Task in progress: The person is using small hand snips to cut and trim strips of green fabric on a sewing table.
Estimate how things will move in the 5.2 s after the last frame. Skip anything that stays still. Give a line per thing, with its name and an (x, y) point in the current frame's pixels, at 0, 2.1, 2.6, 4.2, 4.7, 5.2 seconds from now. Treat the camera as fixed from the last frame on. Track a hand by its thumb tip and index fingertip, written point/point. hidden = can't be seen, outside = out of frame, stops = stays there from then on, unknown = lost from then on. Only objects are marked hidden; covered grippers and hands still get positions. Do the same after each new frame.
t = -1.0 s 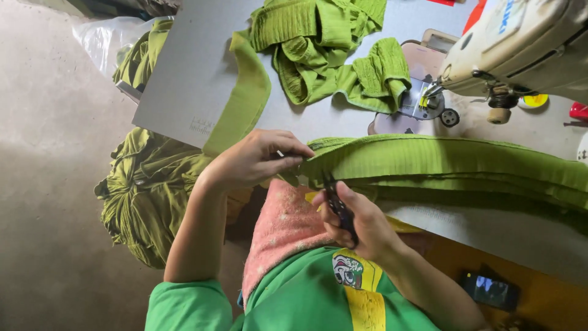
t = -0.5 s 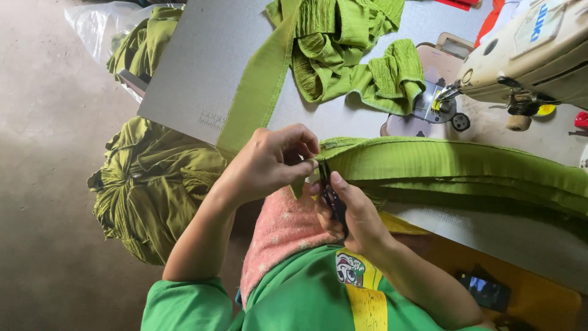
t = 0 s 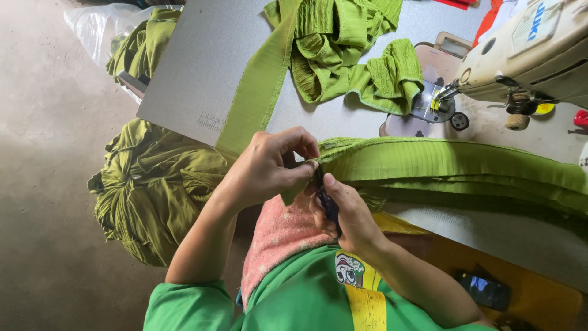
black thread snips: (326, 195) outside (339, 196) hidden (370, 217) (344, 187)
green fabric strip: hidden (279, 85) (276, 82) (478, 166) (475, 161) (464, 151)
left hand: (310, 166)/(315, 155) (319, 155)/(315, 160) (313, 162)/(318, 159) (306, 151)/(303, 155) (317, 152)/(318, 150) (315, 164)/(317, 164)
right hand: (328, 172)/(308, 199) (583, 182)/(586, 183) (350, 178)/(322, 199) unknown

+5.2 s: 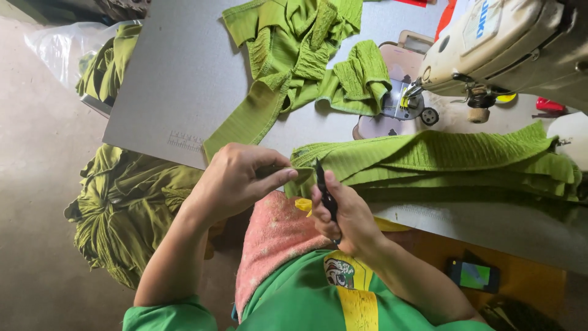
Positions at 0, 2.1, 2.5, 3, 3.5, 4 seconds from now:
black thread snips: (326, 193) hidden (548, 180) (321, 209) (352, 208) hidden
green fabric strip: hidden (450, 206) (436, 160) (438, 160) (443, 166) hidden
green fabric strip: hidden (309, 113) (306, 127) (302, 129) (297, 135) (443, 169)
left hand: (292, 175)/(295, 174) (303, 226)/(303, 227) (295, 168)/(287, 176) (293, 175)/(298, 179) (314, 209)/(316, 210) (299, 184)/(275, 187)
right hand: (333, 172)/(313, 197) (537, 193)/(543, 191) (524, 166)/(536, 159) (329, 185)/(300, 206) (331, 219)/(325, 211) (578, 151)/outside

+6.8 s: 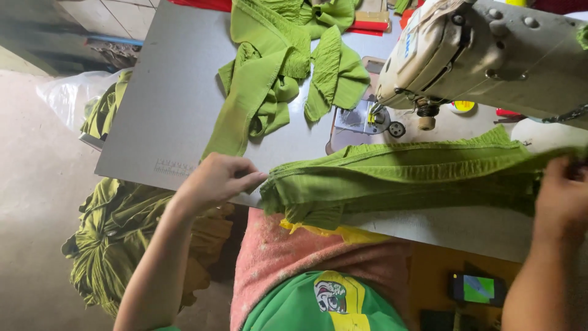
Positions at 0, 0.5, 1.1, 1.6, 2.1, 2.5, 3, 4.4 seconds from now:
black thread snips: hidden hidden (291, 204) (390, 184) (473, 168) (531, 156) hidden hidden
green fabric strip: (418, 170) (397, 165) (396, 160) (413, 169) hidden hidden hidden hidden
green fabric strip: (243, 101) (238, 102) (227, 105) (264, 134) (398, 213) (393, 162) (380, 174) hidden
left hand: (265, 180)/(256, 191) (264, 182)/(266, 181) (263, 194)/(263, 190) (299, 254)/(314, 227) (207, 199)/(225, 195) (254, 185)/(253, 194) (250, 187)/(252, 187) (241, 195)/(232, 201)

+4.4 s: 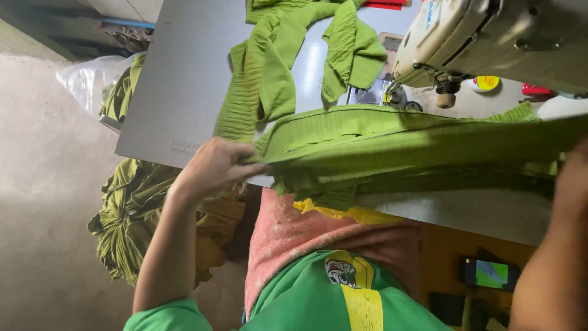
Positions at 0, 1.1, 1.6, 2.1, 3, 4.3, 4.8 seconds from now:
black thread snips: hidden (310, 193) (454, 173) (584, 155) hidden (565, 229) (473, 224)
green fabric strip: (242, 92) (231, 101) (381, 220) (424, 153) (395, 144) hidden hidden
green fabric strip: hidden hidden hidden hidden hidden (370, 177) (424, 146)
green fabric strip: hidden hidden hidden hidden hidden (246, 117) (228, 108)
left hand: (260, 171)/(251, 177) (266, 189)/(272, 184) (312, 198)/(314, 194) (278, 174)/(259, 179) (270, 157)/(276, 159) (173, 140)/(172, 119) (258, 180)/(248, 186)
right hand: (555, 142)/(575, 138) (307, 180)/(298, 198) (497, 263)/(485, 265) (563, 141)/(575, 167) (354, 260)/(303, 242) (587, 211)/(573, 223) unknown

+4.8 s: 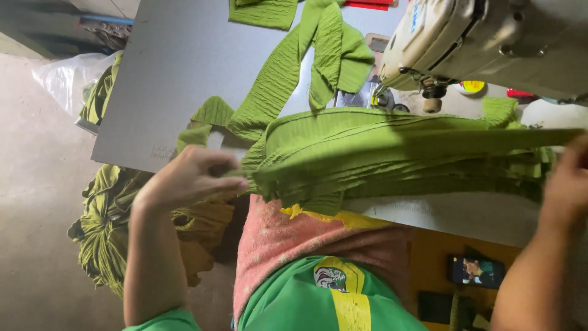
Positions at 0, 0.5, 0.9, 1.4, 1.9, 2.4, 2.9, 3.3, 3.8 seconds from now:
black thread snips: (462, 224) (368, 221) (288, 218) (275, 209) (484, 198) (381, 204) (291, 210) (307, 206) hidden
green fabric strip: (413, 147) (406, 153) (398, 150) (393, 153) (396, 154) hidden hidden hidden hidden
green fabric strip: (211, 112) (211, 110) (201, 111) (193, 115) (353, 194) (400, 156) (377, 155) (384, 158) hidden
green fabric strip: hidden hidden hidden hidden hidden (250, 102) (236, 107) (238, 110) (408, 154)
left hand: (245, 185)/(235, 192) (252, 166)/(248, 165) (249, 171)/(253, 175) (249, 187)/(247, 194) (272, 239)/(265, 232) (256, 169)/(252, 179) (241, 190)/(248, 190) (262, 213)/(269, 214) (258, 182)/(255, 181)

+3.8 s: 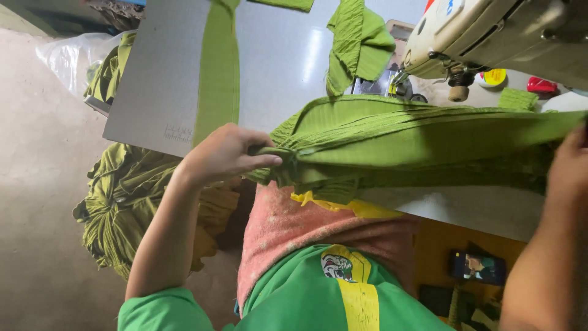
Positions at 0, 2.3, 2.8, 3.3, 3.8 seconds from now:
black thread snips: hidden (565, 130) (304, 204) (301, 192) hidden
green fabric strip: hidden (418, 165) (428, 160) (435, 158) (426, 161)
green fabric strip: hidden (296, 64) (282, 64) (272, 65) (401, 199)
left hand: (278, 163)/(273, 162) (266, 155)/(267, 155) (270, 162)/(273, 160) (269, 170)/(274, 171) (262, 213)/(263, 212)
right hand: (566, 125)/(579, 132) (547, 134)/(566, 130) (310, 185)/(287, 205) (306, 173)/(292, 201) (547, 190)/(540, 206)

